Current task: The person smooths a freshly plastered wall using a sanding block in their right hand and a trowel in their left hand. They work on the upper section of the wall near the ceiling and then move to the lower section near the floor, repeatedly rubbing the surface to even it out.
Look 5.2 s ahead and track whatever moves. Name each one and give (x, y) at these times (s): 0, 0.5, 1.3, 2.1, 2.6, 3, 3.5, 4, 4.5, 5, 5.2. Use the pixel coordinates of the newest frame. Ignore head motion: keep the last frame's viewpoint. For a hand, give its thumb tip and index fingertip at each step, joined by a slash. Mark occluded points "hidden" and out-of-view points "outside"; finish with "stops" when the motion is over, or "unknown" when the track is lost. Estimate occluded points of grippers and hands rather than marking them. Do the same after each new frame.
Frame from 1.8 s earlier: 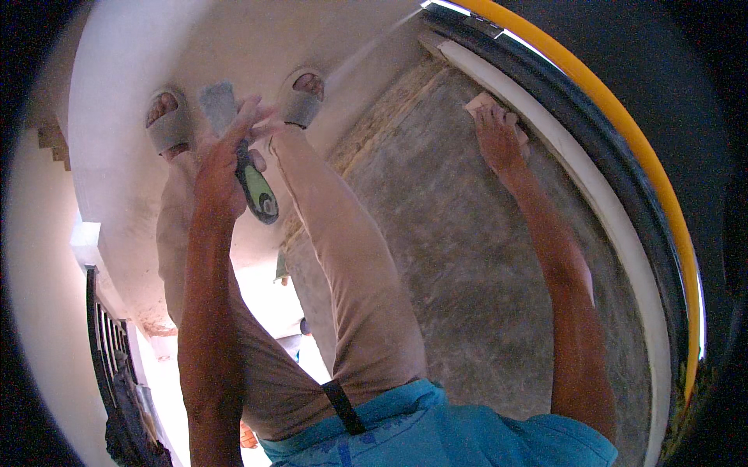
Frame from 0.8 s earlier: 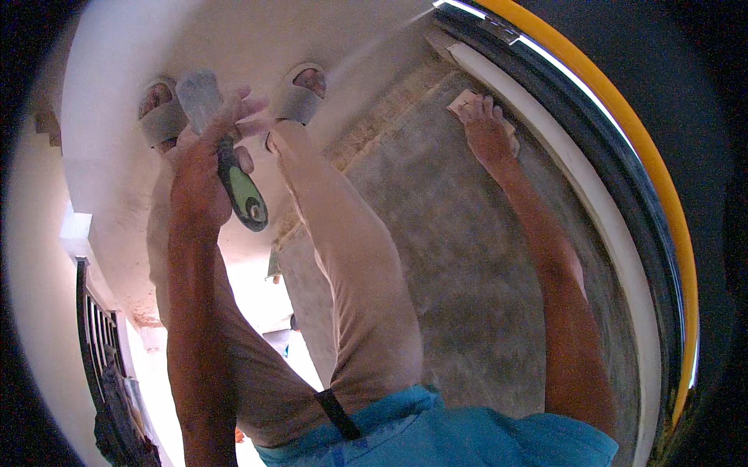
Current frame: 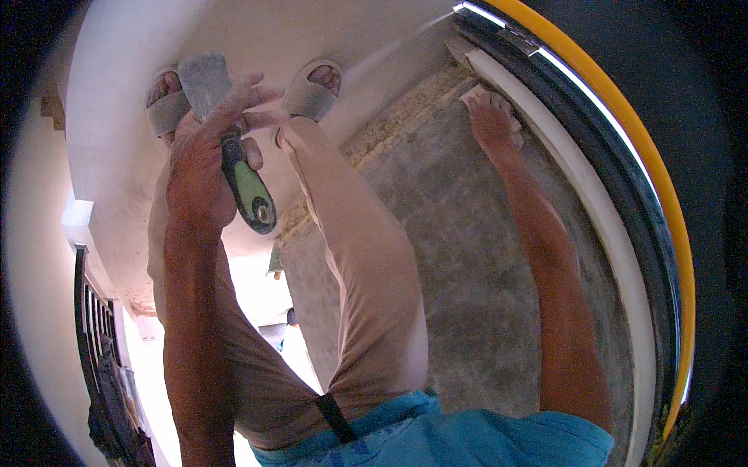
putty knife with green and black handle: (230, 142) (226, 142) (213, 144) (212, 140) (207, 140) (206, 138) (204, 139) (209, 142) (201, 145) (192, 150) (201, 145)
beige sanding block: (489, 110) (490, 108) (489, 128) (530, 166) (539, 181) (534, 169) (524, 166) (506, 163) (487, 146) (462, 145) (484, 121)
left hand: (244, 88)/(259, 83) (240, 81)/(253, 75) (223, 88)/(242, 79) (220, 82)/(241, 72) (209, 83)/(234, 70) (208, 82)/(228, 71) (206, 84)/(228, 69) (212, 88)/(235, 73) (213, 90)/(229, 76) (203, 86)/(215, 79) (213, 86)/(226, 78)
right hand: (475, 111)/(476, 100) (476, 108)/(476, 97) (476, 127)/(473, 110) (519, 169)/(520, 147) (531, 184)/(528, 160) (524, 178)/(520, 152) (512, 176)/(509, 150) (484, 170)/(482, 147) (476, 148)/(472, 129) (453, 147)/(445, 128) (471, 130)/(462, 113)

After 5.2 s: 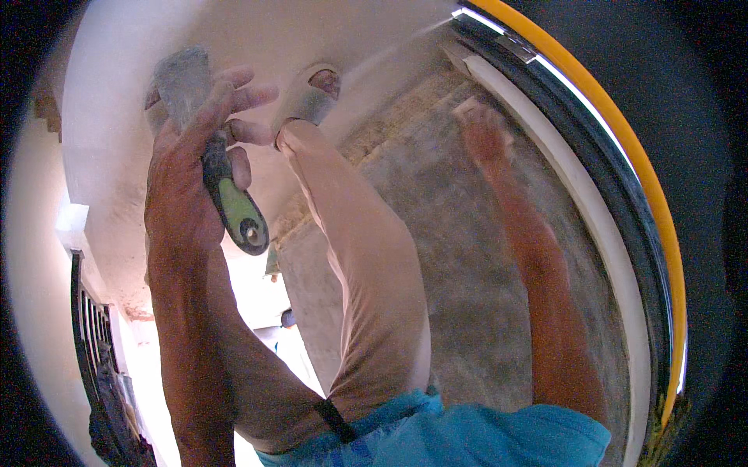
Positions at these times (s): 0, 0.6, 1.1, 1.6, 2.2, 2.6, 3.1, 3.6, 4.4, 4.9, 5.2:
putty knife with green and black handle: (213, 149) (223, 144) (215, 146) (205, 148) (208, 149) (201, 157) (203, 149) (209, 148) (193, 152) (181, 153) (171, 153)
beige sanding block: (482, 124) (483, 128) (456, 152) (439, 155) (421, 169) (402, 179) (421, 174) (501, 209) (510, 168) (409, 255) (459, 163)
left hand: (230, 86)/(237, 79) (224, 87)/(235, 81) (227, 84)/(239, 80) (222, 88)/(228, 81) (225, 85)/(236, 83) (215, 92)/(227, 85) (209, 89)/(223, 80) (226, 88)/(233, 80) (211, 95)/(222, 81) (195, 96)/(213, 85) (186, 92)/(205, 87)
right hand: (468, 132)/(460, 115) (460, 124)/(455, 108) (435, 156)/(428, 141) (415, 152)/(413, 136) (410, 169)/(404, 154) (392, 172)/(385, 157) (406, 161)/(400, 147) (495, 207)/(487, 185) (500, 173)/(492, 148) (396, 236)/(390, 219) (430, 182)/(428, 164)

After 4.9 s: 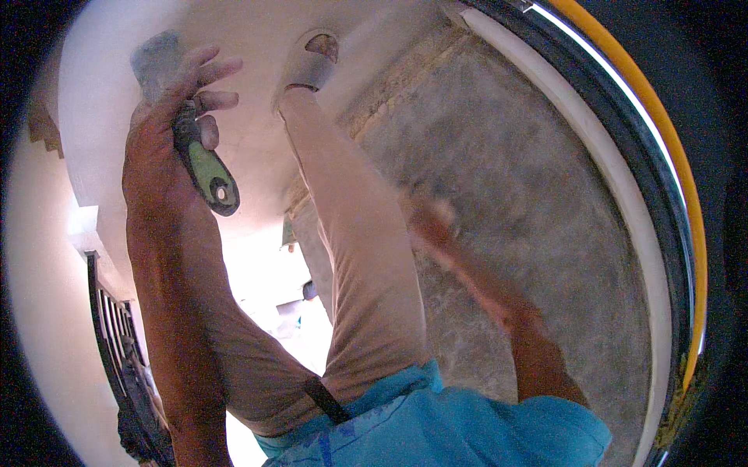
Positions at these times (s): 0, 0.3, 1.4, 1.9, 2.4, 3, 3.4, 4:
putty knife with green and black handle: (185, 124) (174, 125) (72, 233) (81, 266) (62, 270) hidden hidden (602, 186)
beige sanding block: (428, 212) (471, 117) (441, 240) (354, 252) (342, 215) (274, 243) (226, 260) (271, 247)
left hand: (192, 67)/(209, 56) (183, 64)/(202, 59) (69, 183)/(76, 159) (85, 227)/(88, 229) (76, 226)/(74, 239) unknown
right hand: (413, 194)/(406, 177) (443, 137)/(440, 120) (430, 241)/(430, 222) (333, 248)/(342, 244) (329, 208)/(336, 205) (280, 226)/(274, 213) (242, 236)/(236, 225) (290, 234)/(296, 220)

